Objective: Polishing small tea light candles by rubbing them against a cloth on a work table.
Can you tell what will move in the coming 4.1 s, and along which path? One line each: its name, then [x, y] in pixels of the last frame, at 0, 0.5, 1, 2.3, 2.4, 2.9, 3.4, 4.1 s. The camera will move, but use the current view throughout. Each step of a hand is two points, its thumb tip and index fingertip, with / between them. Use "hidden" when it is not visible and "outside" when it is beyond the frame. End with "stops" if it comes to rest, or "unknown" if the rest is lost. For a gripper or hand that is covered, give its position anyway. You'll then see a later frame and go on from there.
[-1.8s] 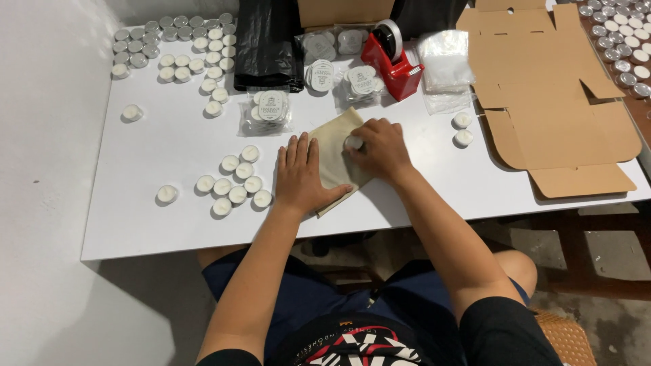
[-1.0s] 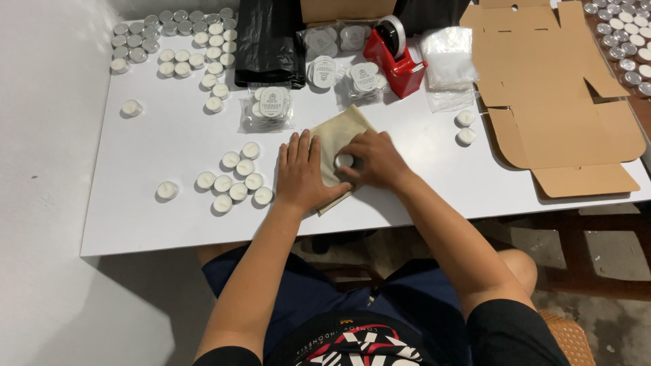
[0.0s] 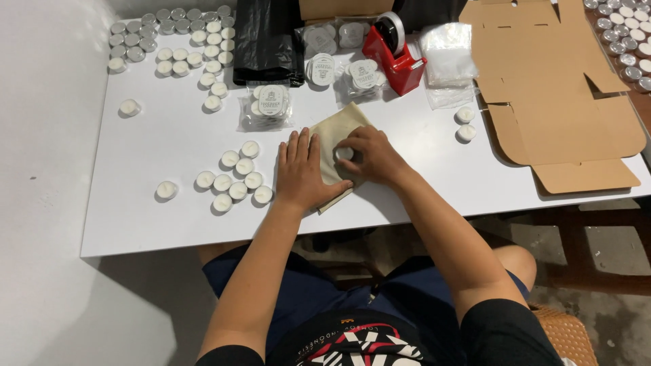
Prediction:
white tea light candle in metal cup: [345, 154] [344, 157] [352, 143] [346, 159] [359, 140] [342, 161] [359, 131] [350, 139]
right hand: [339, 160]/[338, 146] [342, 166]/[338, 150] [352, 151]/[340, 135] [343, 167]/[342, 153] [355, 148]/[356, 135] [338, 171]/[338, 156] [354, 140]/[355, 125] [344, 149]/[344, 133]

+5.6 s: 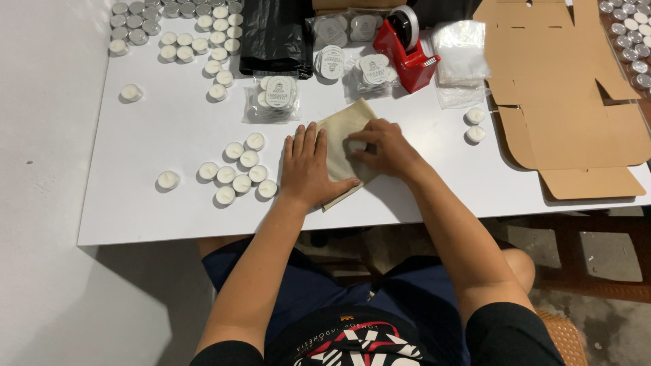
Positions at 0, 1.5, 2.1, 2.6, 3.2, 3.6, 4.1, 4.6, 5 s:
white tea light candle in metal cup: [357, 145] [339, 164] [353, 146] [361, 135] [349, 150] [356, 137] [350, 145] [349, 151] [348, 143]
left hand: [360, 183]/[323, 133] [346, 181]/[323, 131] [359, 183]/[323, 131] stops
right hand: [356, 153]/[349, 139] [337, 171]/[335, 158] [353, 159]/[347, 125] [358, 146]/[355, 129] [346, 159]/[347, 142] [358, 136]/[350, 124] [346, 150]/[348, 140] [343, 152]/[348, 147] [348, 150]/[348, 136]

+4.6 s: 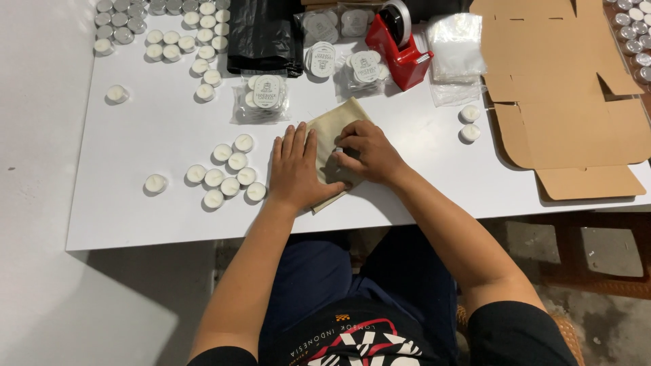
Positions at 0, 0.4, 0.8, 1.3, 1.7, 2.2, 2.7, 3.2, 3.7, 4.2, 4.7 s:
white tea light candle in metal cup: [340, 151] [339, 144] [338, 149] [338, 155] [339, 145] [340, 149] [335, 150] [335, 161] [337, 152] [451, 113] [447, 110]
right hand: [333, 153]/[338, 147] [338, 151]/[338, 137] [334, 152]/[335, 143] [334, 161]/[338, 149] [336, 156]/[337, 135] [341, 144]/[338, 140] [333, 154]/[331, 135] [331, 169]/[334, 156] [334, 161]/[331, 141] [444, 122]/[451, 108] [361, 166]/[361, 151]

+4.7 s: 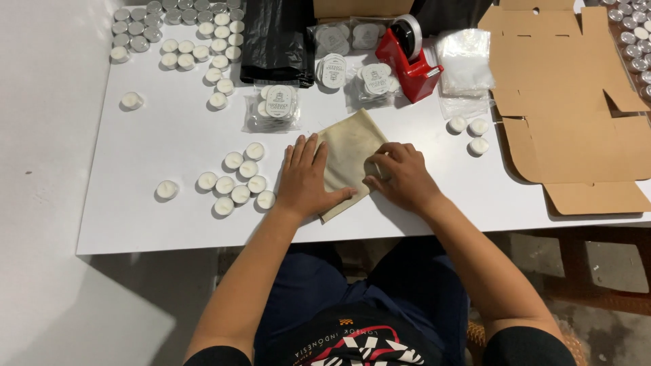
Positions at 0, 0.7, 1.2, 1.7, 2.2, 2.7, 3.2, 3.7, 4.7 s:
white tea light candle in metal cup: [255, 151] [260, 145] [341, 162] [343, 173] [359, 140] [346, 168] [350, 152] [351, 149] [354, 141]
left hand: [356, 194]/[325, 146] [265, 151]/[260, 136] [346, 188]/[345, 137] [347, 191]/[335, 124] [358, 196]/[332, 125] [347, 194]/[334, 124] [357, 198]/[332, 127] [358, 198]/[333, 126] [362, 202]/[333, 128]
right hand: [370, 176]/[371, 161] [368, 175]/[369, 161] [354, 173]/[353, 152] [341, 182]/[335, 167] [357, 146]/[352, 134] [345, 172]/[338, 159] [350, 159]/[345, 145] [349, 155]/[344, 139] [352, 148]/[350, 136]

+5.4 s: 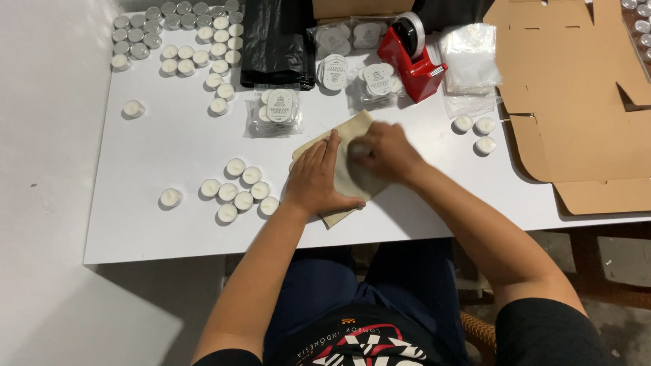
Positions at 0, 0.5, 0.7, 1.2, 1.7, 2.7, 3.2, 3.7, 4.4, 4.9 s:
white tea light candle in metal cup: [359, 149] [351, 164] [345, 171] [360, 142] [342, 179] [343, 180] [364, 135] [343, 173] [344, 178] [347, 144]
left hand: [361, 206]/[335, 133] [361, 205]/[335, 132] [354, 202]/[335, 131] [362, 206]/[335, 132] [347, 195]/[332, 130] [351, 200]/[335, 132] [359, 204]/[332, 132] [352, 203]/[332, 129] [353, 201]/[333, 130] [363, 207]/[343, 147]
right hand: [355, 158]/[352, 143] [349, 172]/[345, 156] [338, 180]/[336, 164] [354, 145]/[354, 134] [340, 188]/[332, 175] [341, 190]/[333, 176] [360, 140]/[359, 128] [342, 183]/[339, 168] [340, 187]/[335, 174] [350, 149]/[351, 137]

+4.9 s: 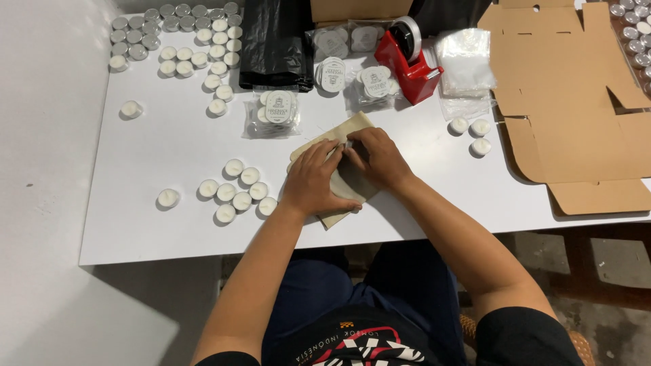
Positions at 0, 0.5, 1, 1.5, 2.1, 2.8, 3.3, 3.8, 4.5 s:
right hand: [349, 151]/[350, 139] [350, 149]/[348, 136] [343, 159]/[347, 150] [343, 165]/[347, 151] [341, 161]/[346, 149] [348, 149]/[346, 140] [344, 158]/[346, 143] stops

